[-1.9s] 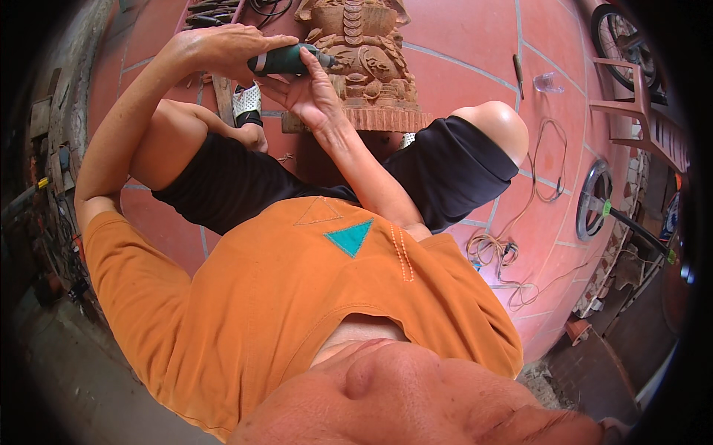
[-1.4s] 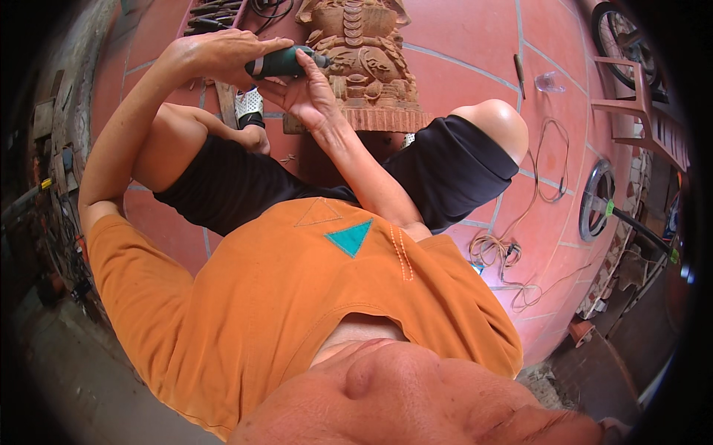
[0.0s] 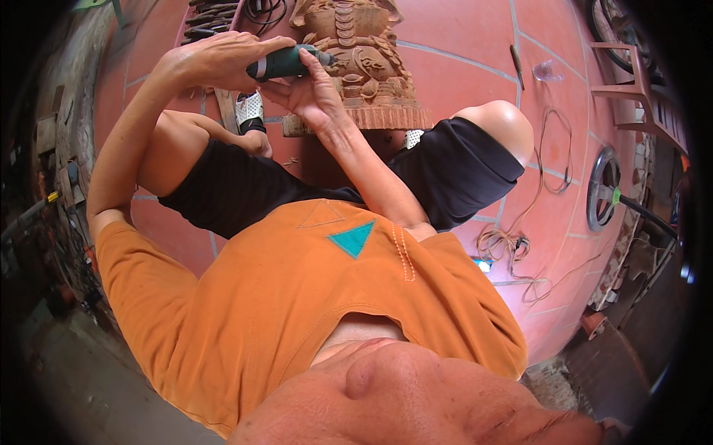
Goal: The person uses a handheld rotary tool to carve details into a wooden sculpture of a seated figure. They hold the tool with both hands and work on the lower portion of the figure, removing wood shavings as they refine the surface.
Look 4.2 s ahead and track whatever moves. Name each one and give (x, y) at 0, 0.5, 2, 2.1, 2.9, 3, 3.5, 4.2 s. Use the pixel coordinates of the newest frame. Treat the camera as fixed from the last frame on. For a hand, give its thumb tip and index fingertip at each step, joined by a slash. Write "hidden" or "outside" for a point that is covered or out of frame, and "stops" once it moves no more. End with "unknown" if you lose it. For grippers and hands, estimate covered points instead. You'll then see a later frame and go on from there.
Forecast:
green corded rotary tool: (278, 63) (289, 62) (283, 75) (283, 75) (283, 74) (282, 74) (274, 78) (271, 80)
left hand: (242, 82)/(290, 39) (264, 80)/(306, 41) (251, 90)/(303, 52) (250, 91)/(302, 52) (246, 89)/(297, 52) (246, 88)/(296, 52) (238, 94)/(291, 56) (238, 101)/(285, 59)
right hand: (305, 52)/(280, 53) (322, 46)/(289, 50) (312, 60)/(286, 62) (312, 60)/(285, 62) (312, 59)/(284, 62) (310, 59)/(283, 62) (303, 62)/(276, 64) (299, 65)/(272, 69)

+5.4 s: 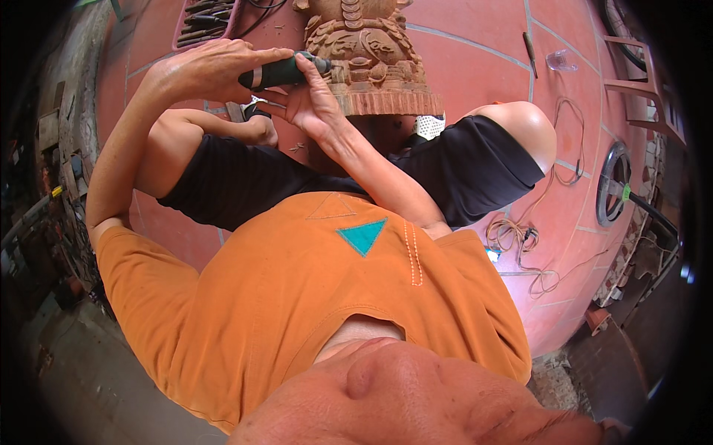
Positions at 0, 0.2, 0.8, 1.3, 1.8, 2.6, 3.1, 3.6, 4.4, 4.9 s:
green corded rotary tool: (274, 73) (274, 76) (276, 84) (272, 79) (267, 72) (267, 84) (263, 91) (262, 73) (298, 45) (284, 61)
left hand: (242, 96)/(287, 51) (243, 99)/(288, 54) (244, 100)/(288, 61) (237, 99)/(284, 56) (239, 95)/(283, 49) (235, 101)/(281, 57) (231, 116)/(281, 71) (229, 107)/(273, 53) (293, 47)/(316, 20) (253, 60)/(295, 12)
right hand: (302, 56)/(274, 61) (303, 59)/(275, 63) (303, 67)/(276, 69) (299, 63)/(272, 67) (295, 55)/(269, 58) (294, 65)/(266, 69) (288, 77)/(266, 81) (283, 59)/(269, 60) (322, 38)/(315, 36) (300, 54)/(302, 49)

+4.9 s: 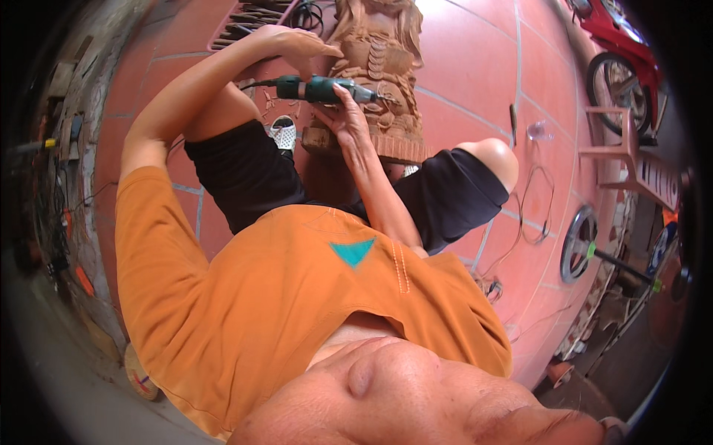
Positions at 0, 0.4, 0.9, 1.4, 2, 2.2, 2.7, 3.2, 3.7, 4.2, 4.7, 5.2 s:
green corded rotary tool: (320, 90) (314, 94) (281, 105) (281, 108) (302, 104) (305, 104) (314, 106) (316, 107) (309, 109) stops
left hand: (301, 79)/(342, 53) (287, 111)/(337, 80) (263, 124)/(301, 95) (272, 125)/(295, 98) (294, 120)/(320, 88) (295, 121)/(323, 86) (307, 119)/(326, 85) (303, 120)/(328, 85) (298, 129)/(323, 89) (295, 129)/(320, 90) (299, 128)/(322, 90) (302, 127)/(323, 92)
right hand: (336, 88)/(335, 85) (321, 94)/(313, 91) (292, 112)/(286, 108) (299, 105)/(283, 106) (318, 96)/(299, 98) (323, 94)/(301, 96) (338, 90)/(313, 89) (339, 91)/(313, 89) (331, 94)/(306, 93) (329, 94)/(302, 95) (333, 96)/(309, 94) (333, 96)/(309, 93)

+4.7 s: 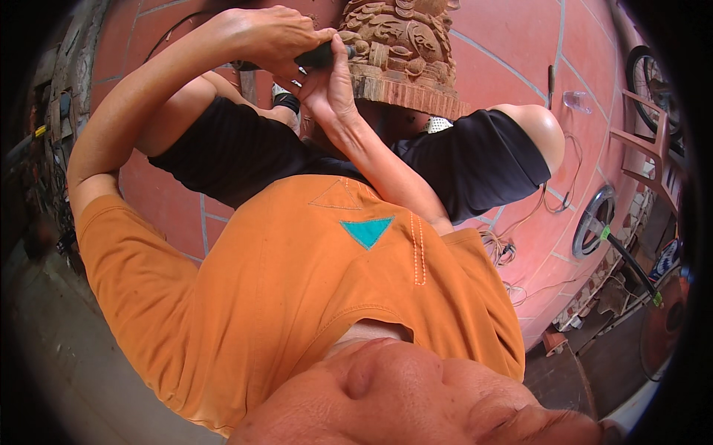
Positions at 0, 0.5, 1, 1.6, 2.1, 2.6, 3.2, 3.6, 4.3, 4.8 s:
green corded rotary tool: (309, 55) (310, 56) (301, 57) (305, 55) (311, 55) (306, 57) (297, 59) (292, 58) stops
left hand: (295, 80)/(326, 30) (299, 78)/(327, 32) (291, 77)/(318, 35) (290, 78)/(322, 34) (292, 77)/(316, 37) (290, 80)/(324, 36) (288, 81)/(315, 37) (287, 78)/(313, 37) (288, 79)/(314, 36) (289, 77)/(320, 33)
right hand: (340, 38)/(308, 34) (340, 38)/(308, 34) (333, 38)/(300, 37) (335, 37)/(302, 37) (344, 39)/(310, 35) (336, 41)/(303, 38) (328, 41)/(297, 41) stops

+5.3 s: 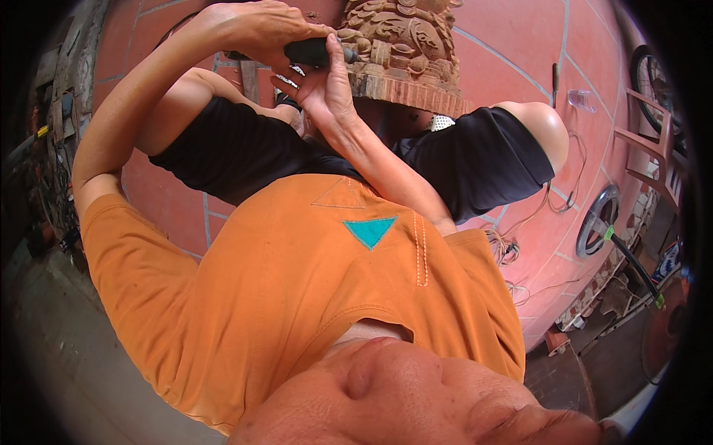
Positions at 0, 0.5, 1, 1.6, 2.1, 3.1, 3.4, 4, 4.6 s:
green corded rotary tool: (301, 51) (294, 53) (289, 53) (285, 52) (283, 52) (283, 51) (281, 50) (273, 50) (270, 39)
left hand: (288, 75)/(321, 39) (292, 76)/(325, 31) (281, 73)/(319, 32) (284, 75)/(317, 33) (277, 74)/(313, 34) (273, 73)/(320, 32) (273, 72)/(318, 30) (253, 72)/(304, 31) (252, 69)/(296, 21)
right hand: (334, 37)/(302, 38) (328, 39)/(294, 40) (322, 40)/(289, 41) (317, 40)/(286, 42) (313, 40)/(282, 43) (314, 39)/(281, 43) (312, 38)/(279, 43) (303, 38)/(267, 44) (298, 32)/(265, 39)

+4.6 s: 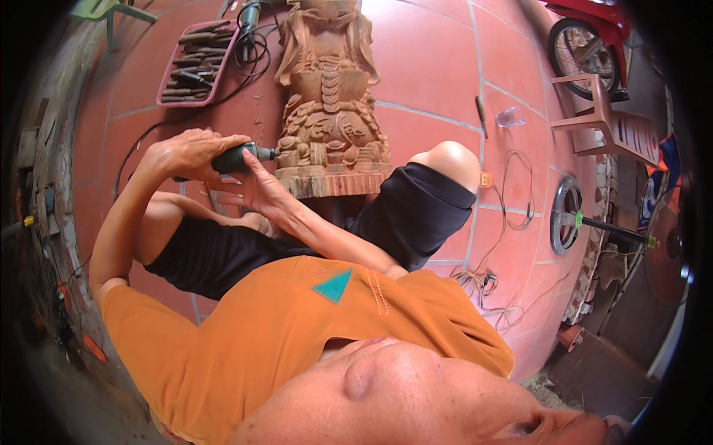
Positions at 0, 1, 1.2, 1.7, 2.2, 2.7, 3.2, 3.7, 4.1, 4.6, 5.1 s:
green corded rotary tool: (228, 159) (224, 161) (226, 161) (232, 175) (250, 162) (254, 162) (252, 164) (245, 167) (238, 169) (232, 172) (229, 174)
left hand: (219, 188)/(246, 139) (198, 204)/(199, 191) (221, 207)/(219, 196) (209, 175)/(194, 155) (230, 151)/(218, 136) (237, 148)/(221, 136) (234, 150)/(219, 140) (227, 155)/(212, 144) (220, 158)/(206, 148) (212, 162)/(199, 152) (207, 163)/(197, 155)
right hand: (249, 150)/(224, 157) (259, 151)/(239, 153) (263, 151)/(243, 155) (271, 165)/(247, 170) (294, 152)/(258, 159) (297, 152)/(261, 159) (296, 153)/(260, 162) (288, 155)/(252, 167) (281, 156)/(246, 168) (274, 160)/(240, 171) (270, 162)/(238, 174)

